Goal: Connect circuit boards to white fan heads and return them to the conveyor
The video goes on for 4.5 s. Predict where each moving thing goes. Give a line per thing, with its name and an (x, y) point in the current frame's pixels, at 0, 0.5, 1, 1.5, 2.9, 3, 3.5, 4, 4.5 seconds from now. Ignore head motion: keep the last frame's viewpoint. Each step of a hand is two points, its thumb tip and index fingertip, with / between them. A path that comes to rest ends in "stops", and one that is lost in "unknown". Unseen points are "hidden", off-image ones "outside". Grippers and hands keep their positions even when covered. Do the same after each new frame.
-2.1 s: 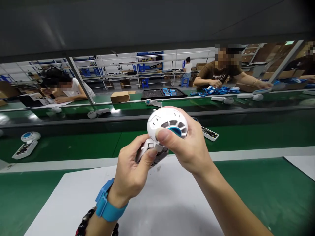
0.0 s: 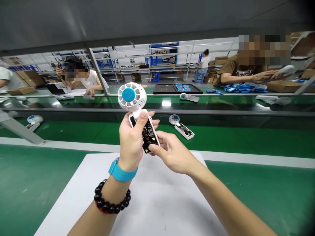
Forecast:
white handheld fan with blue center and exposed circuit board: (140, 115) (145, 119) (148, 117) (150, 117) (165, 127) (164, 127) (159, 127) stops
left hand: (147, 108)/(146, 112) (148, 111)/(147, 115) (140, 106)/(152, 112) (139, 106)/(154, 111) (128, 104)/(131, 102) (127, 105)/(131, 102) (131, 107)/(136, 106) (133, 107)/(138, 107) (136, 107)/(140, 108)
right hand: (145, 146)/(147, 146) (147, 146)/(148, 146) (144, 146)/(146, 140) (147, 140)/(149, 137) (162, 144)/(160, 134) (162, 145)/(159, 135) (162, 144)/(161, 136) (163, 144)/(161, 137) (163, 143)/(162, 139)

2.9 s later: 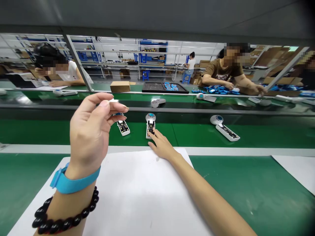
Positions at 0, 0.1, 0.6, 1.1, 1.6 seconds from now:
white handheld fan with blue center and exposed circuit board: (151, 125) (149, 125) (143, 125) stops
left hand: (109, 100)/(112, 98) (107, 101)/(112, 98) (112, 104)/(118, 102) (115, 104)/(120, 103) (118, 103)/(122, 104)

